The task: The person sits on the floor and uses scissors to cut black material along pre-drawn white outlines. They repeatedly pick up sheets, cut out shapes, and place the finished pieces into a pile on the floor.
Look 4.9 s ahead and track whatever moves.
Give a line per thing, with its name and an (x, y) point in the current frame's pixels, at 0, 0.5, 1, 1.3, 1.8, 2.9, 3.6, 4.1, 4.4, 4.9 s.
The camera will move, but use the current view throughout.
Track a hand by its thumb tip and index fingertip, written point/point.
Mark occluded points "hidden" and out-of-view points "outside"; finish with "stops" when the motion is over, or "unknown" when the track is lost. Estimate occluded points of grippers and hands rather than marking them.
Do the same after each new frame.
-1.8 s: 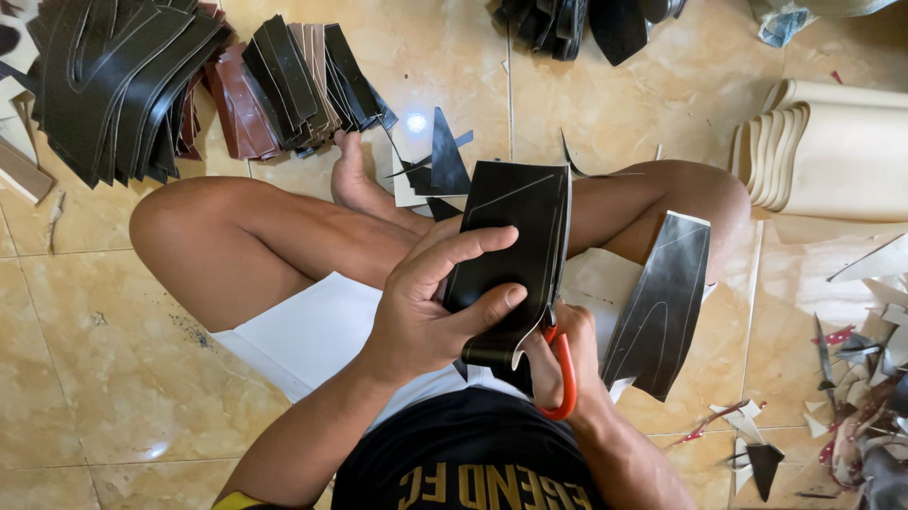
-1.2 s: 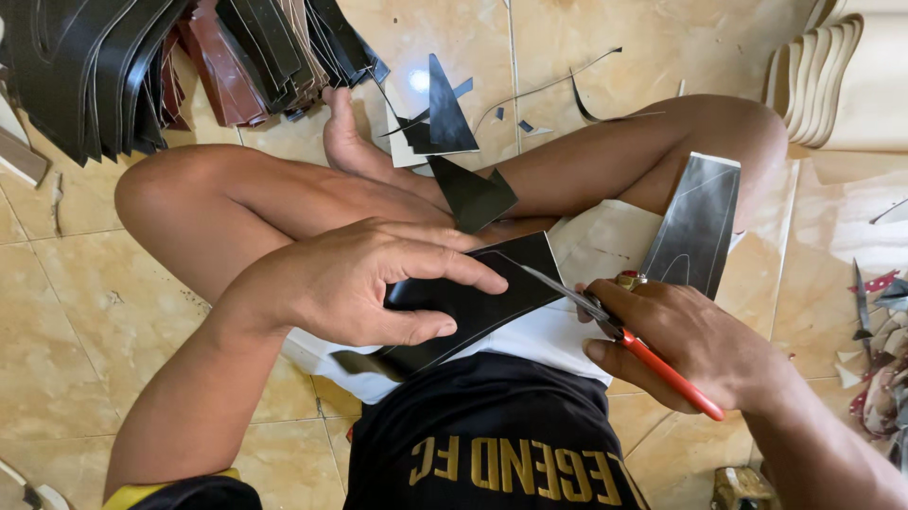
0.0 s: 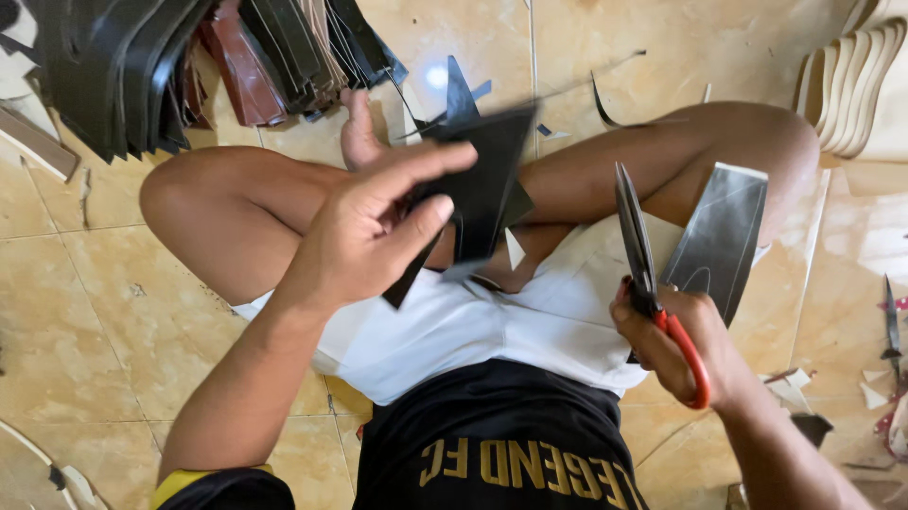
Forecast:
red-handled scissors: (655, 309) (567, 320) (572, 328) (581, 329) (597, 332) (620, 287) (807, 359) outside (630, 315) (622, 303)
black leather piece with white outline: (475, 191) (478, 176) (478, 178) (484, 188) (474, 199) (134, 39) (143, 36) (152, 34) stops
black leather piece with white outline: (719, 244) (719, 244) (719, 244) (719, 244) (719, 244) (719, 244) (799, 313) outside (682, 162) (645, 155)
left hand: (459, 220)/(471, 173) (492, 213)/(488, 154) (493, 227)/(499, 168) (485, 238)/(506, 170) (468, 252)/(498, 183) (100, 62)/(57, 34) (777, 273)/(754, 172) (625, 152)/(632, 83) (590, 199)/(586, 160) (622, 222)/(619, 195)
right hand: (613, 318)/(622, 331) (539, 320)/(560, 332) (547, 326)/(569, 341) (554, 336)/(577, 340) (569, 348)/(586, 346) (595, 293)/(605, 291) (753, 344)/(766, 328) (872, 315)/outside (605, 317)/(599, 296) (588, 299)/(595, 305)

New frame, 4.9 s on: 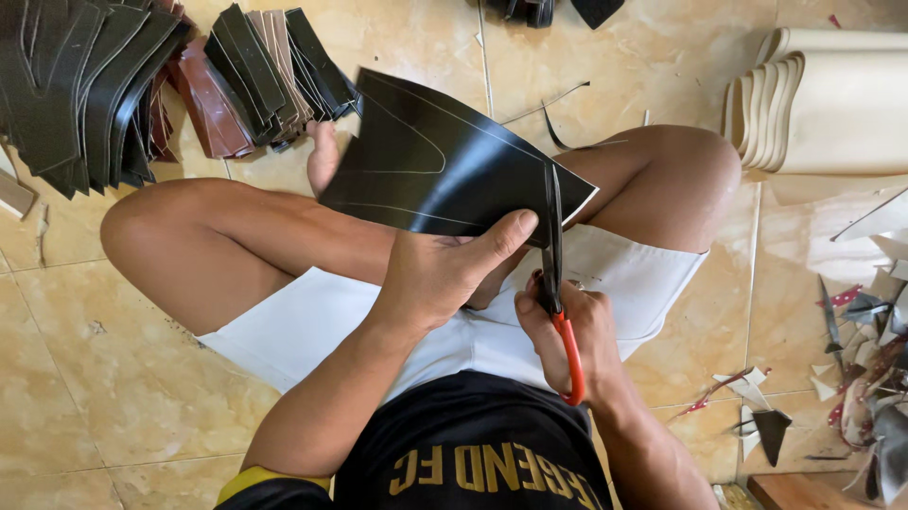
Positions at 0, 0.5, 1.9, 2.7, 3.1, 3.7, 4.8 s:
red-handled scissors: (555, 300) (566, 308) (555, 281) (575, 265) (592, 299) (576, 327) (551, 328)
black leather piece with white outline: (447, 163) (449, 170) (469, 164) (518, 222) (490, 241) (492, 248) (527, 100)
left hand: (528, 223)/(525, 198) (538, 257)/(530, 224) (502, 229)/(504, 205) (522, 256)/(532, 235) (471, 282)/(481, 250) (440, 300)/(470, 214) (488, 202)/(473, 116)
right hand: (521, 299)/(532, 304) (539, 294)/(541, 318) (515, 294)/(521, 283) (549, 272)/(536, 254) (561, 306)/(561, 307) (561, 339)/(562, 327) (528, 328)/(524, 312)

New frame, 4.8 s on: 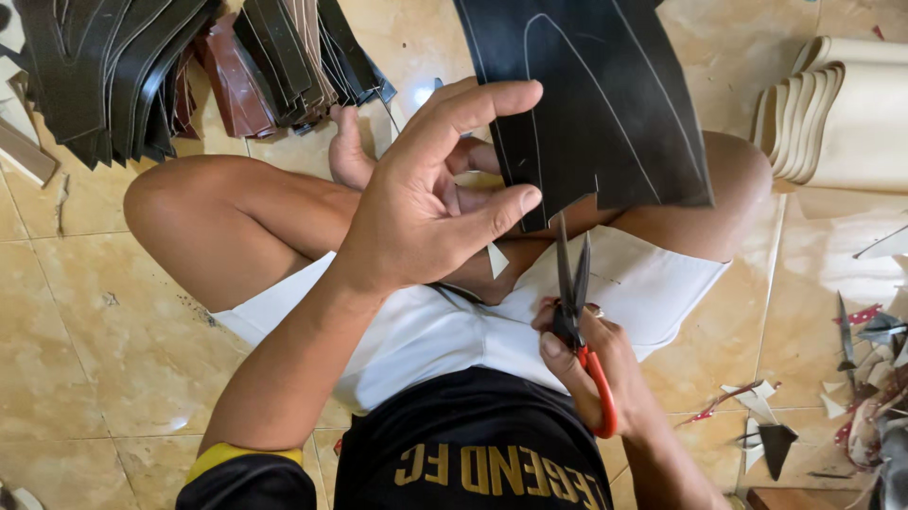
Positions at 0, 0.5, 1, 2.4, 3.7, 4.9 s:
red-handled scissors: (576, 333) (563, 305) (562, 306) (573, 350) (589, 312) (587, 319)
black leather piece with white outline: (589, 99) (585, 107) (566, 131) (514, 292) (566, 241) (498, 297)
left hand: (525, 201)/(518, 112) (536, 235)/(544, 144) (533, 218)/(535, 109) (472, 284)/(523, 168) (547, 279)/(531, 177) (503, 311)/(539, 258)
right hand: (553, 332)/(548, 315) (524, 302)/(531, 291) (522, 305)/(539, 312) (571, 388)/(578, 396) (562, 297)/(539, 289) (557, 330)/(563, 310)

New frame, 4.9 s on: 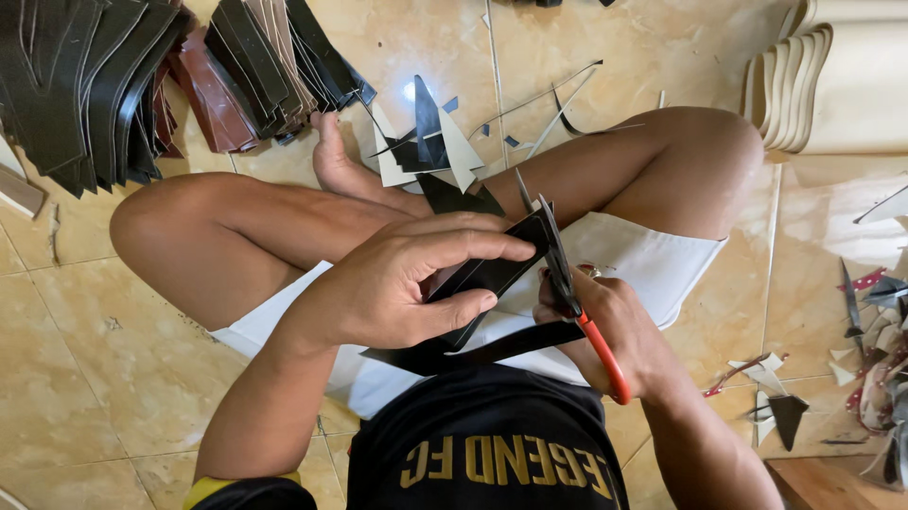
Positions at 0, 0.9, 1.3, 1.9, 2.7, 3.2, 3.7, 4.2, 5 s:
red-handled scissors: (576, 309) (560, 291) (562, 297) (547, 292) (561, 292) (570, 323) (554, 331) (560, 307) (566, 254)
black leather piece with white outline: (482, 290) (413, 132) (464, 161) (461, 90) (491, 105) (458, 148) (441, 151) (475, 169) (508, 216)
left hand: (489, 304)/(521, 249) (368, 166)/(335, 116) (413, 174)/(401, 150) (512, 226)/(486, 118) (538, 244)/(529, 156) (353, 183)/(353, 133) (471, 206)/(436, 131) (493, 218)/(462, 129) (529, 277)/(511, 182)
right hand: (546, 321)/(552, 301) (533, 294)/(543, 305) (536, 300)/(545, 307) (509, 298)/(521, 272) (520, 286)/(537, 275) (531, 333)/(542, 348) (516, 325)/(538, 327) (520, 318)/(527, 295) (511, 278)/(513, 240)

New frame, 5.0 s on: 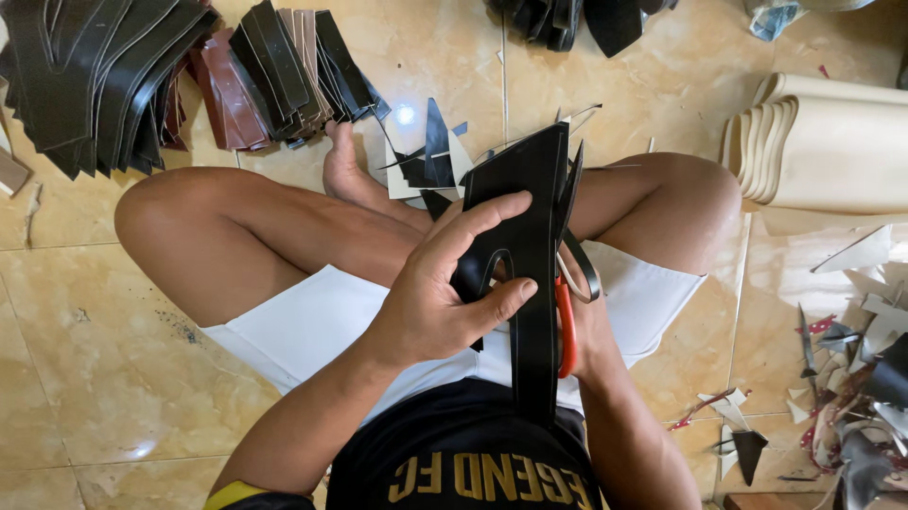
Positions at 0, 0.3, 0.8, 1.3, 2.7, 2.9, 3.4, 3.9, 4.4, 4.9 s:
red-handled scissors: (562, 276) (567, 277) (520, 317) (525, 303) (539, 316) (540, 311) (537, 301) (605, 282) (649, 331) (633, 332)
black leather piece with white outline: (518, 234) (524, 241) (429, 126) (473, 147) (469, 169) (469, 187) (76, 13) (35, 9) stops
bunch of leather offcuts: (430, 156) (430, 156) (430, 156) (430, 156) (430, 156) (430, 156) (430, 156) (430, 156) (558, 117) (685, 142)
left hand: (535, 291)/(526, 203) (530, 298)/(528, 211) (421, 156)/(435, 109) (475, 203)/(464, 147) (461, 216)/(471, 168) (453, 224)/(466, 176) outside (481, 176)/(436, 96) (483, 156)/(509, 138) (574, 156)/(585, 135)
right hand: (509, 295)/(513, 260) (517, 291)/(518, 280) (501, 324)/(505, 320) (501, 311)/(507, 320) (518, 318)/(534, 327) (523, 316)/(529, 317) (513, 304)/(517, 294) (579, 283)/(575, 294) (623, 325)/(608, 339) (612, 325)/(592, 336)

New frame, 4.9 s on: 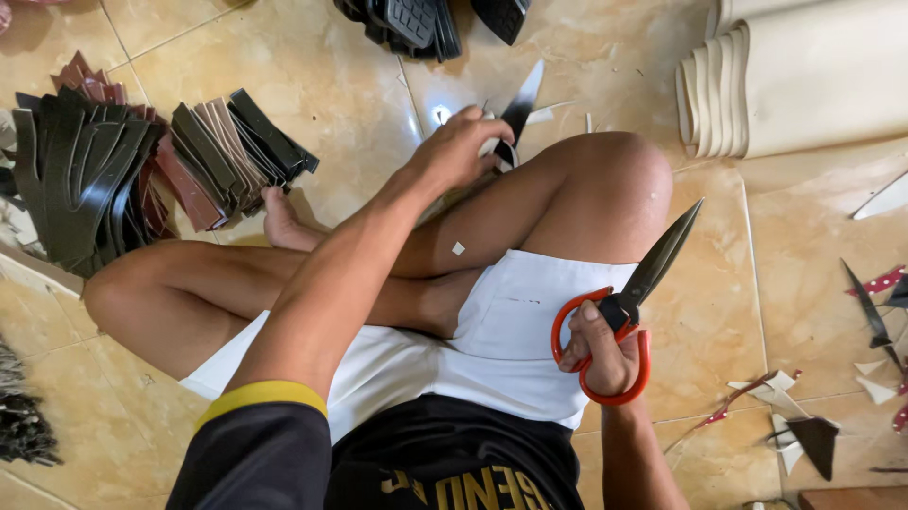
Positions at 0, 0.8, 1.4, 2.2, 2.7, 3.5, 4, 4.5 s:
red-handled scissors: (621, 309) (571, 266) (590, 295) (614, 285) (618, 322) (594, 415) (585, 412) (581, 410)
bunch of leather offcuts: (511, 120) outside hidden hidden hidden hidden hidden hidden
large black sheet with white outlines: hidden hidden hidden outside outside (580, 244) (579, 253) (569, 256)
left hand: (511, 149)/(515, 125) (888, 455)/outside (427, 253)/(441, 189) outside (430, 68)/outside (567, 301)/(567, 260) (561, 313)/(561, 268) (558, 318)/(555, 268)
right hand: (597, 306)/(581, 323) (528, 305)/(520, 325) (567, 296)/(556, 328) (583, 289)/(583, 297) (586, 313)/(575, 331) (573, 426)/(579, 428) (568, 423)/(574, 431) (567, 421)/(573, 427)

